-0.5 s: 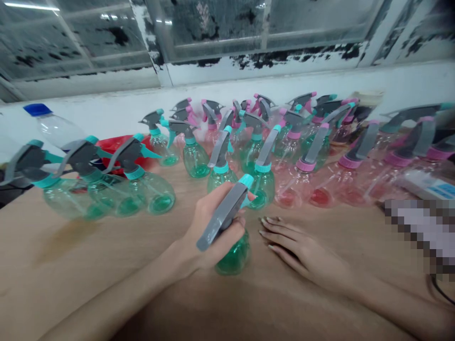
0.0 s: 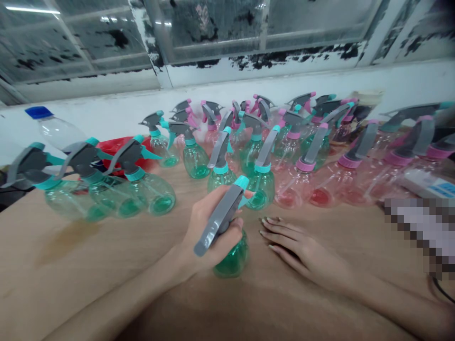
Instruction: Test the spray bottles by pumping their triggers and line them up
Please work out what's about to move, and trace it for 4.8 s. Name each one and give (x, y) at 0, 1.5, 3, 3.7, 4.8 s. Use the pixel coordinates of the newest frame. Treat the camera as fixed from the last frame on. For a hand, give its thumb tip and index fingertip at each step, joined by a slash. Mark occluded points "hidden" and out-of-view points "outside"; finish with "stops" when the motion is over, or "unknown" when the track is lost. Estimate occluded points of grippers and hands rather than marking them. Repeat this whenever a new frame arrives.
green spray bottle with grey and teal trigger head: (228, 234) (225, 235) (225, 230) (223, 225) (222, 225)
left hand: (240, 223)/(250, 203) (239, 225)/(246, 208) (227, 219)/(240, 199) (228, 212)/(238, 192) (232, 212)/(238, 196)

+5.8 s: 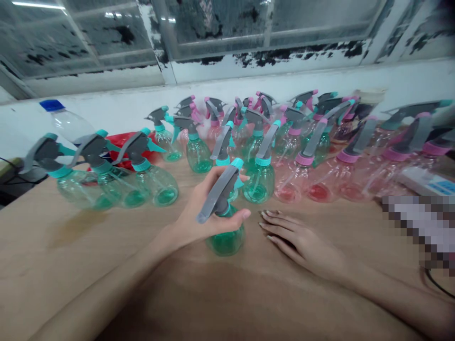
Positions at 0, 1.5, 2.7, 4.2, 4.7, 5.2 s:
green spray bottle with grey and teal trigger head: (223, 160) (218, 175) (204, 311) (224, 211) (222, 208) (222, 208)
right hand: (273, 239)/(258, 229) (214, 183)/(231, 171) outside/(219, 249) (272, 249)/(261, 224) stops

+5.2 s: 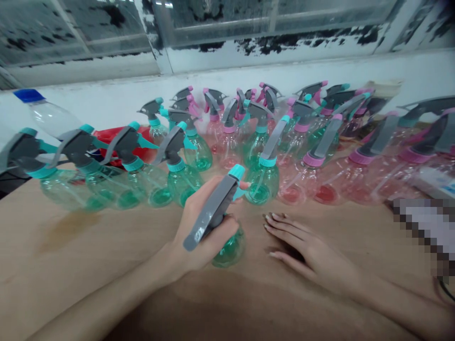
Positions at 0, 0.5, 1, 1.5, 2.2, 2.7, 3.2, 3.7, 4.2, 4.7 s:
left hand: (234, 217)/(250, 189) (229, 219)/(242, 202) (230, 214)/(244, 195) (231, 216)/(248, 193) (228, 219)/(246, 197) (229, 216)/(239, 204) (232, 213)/(243, 190) (232, 214)/(244, 186) (231, 211)/(237, 201) (233, 209)/(242, 188)

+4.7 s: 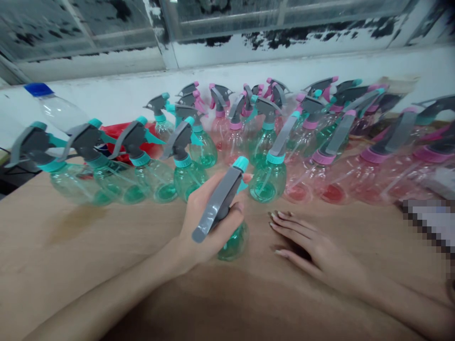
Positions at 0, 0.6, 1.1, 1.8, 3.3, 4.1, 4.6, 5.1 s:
green spray bottle with grey and teal trigger head: (227, 217) (227, 217) (227, 218) (235, 210) (228, 166) stops
green spray bottle with grey and teal trigger head: (271, 167) (271, 167) (271, 167) (271, 167) (271, 167) (271, 175) (264, 235) (261, 236)
left hand: (241, 205)/(250, 184) (241, 205)/(251, 191) (240, 204)/(244, 198) (252, 204)/(246, 178) (251, 230)/(252, 230) (242, 210)/(241, 209) (289, 221)/(276, 182) (267, 215)/(286, 191)
right hand: (283, 251)/(271, 227) (282, 252)/(271, 226) (282, 251)/(271, 227) (274, 256)/(266, 223) (268, 183)/(272, 177) (263, 186)/(279, 169) (252, 267)/(263, 227) (301, 215)/(291, 208)

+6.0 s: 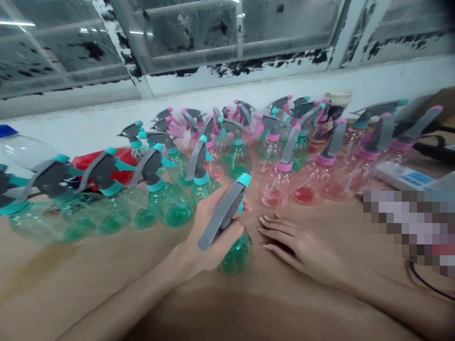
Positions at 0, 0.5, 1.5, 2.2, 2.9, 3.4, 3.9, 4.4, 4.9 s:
left hand: (240, 219)/(235, 217) (242, 220)/(252, 201) (248, 213)/(244, 209) (241, 221)/(249, 200) (237, 225)/(251, 206) (236, 223)/(240, 219) (234, 223)/(246, 210) (237, 224)/(245, 209) unknown

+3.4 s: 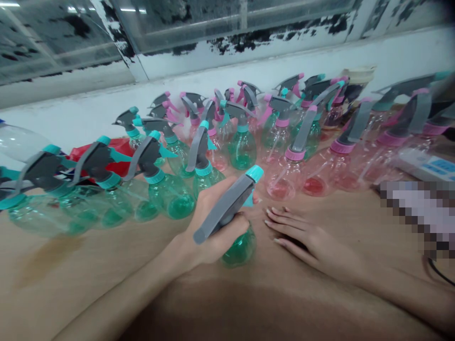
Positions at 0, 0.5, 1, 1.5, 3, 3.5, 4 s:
left hand: (243, 218)/(247, 214) (240, 218)/(254, 204) (244, 219)/(253, 202) unknown

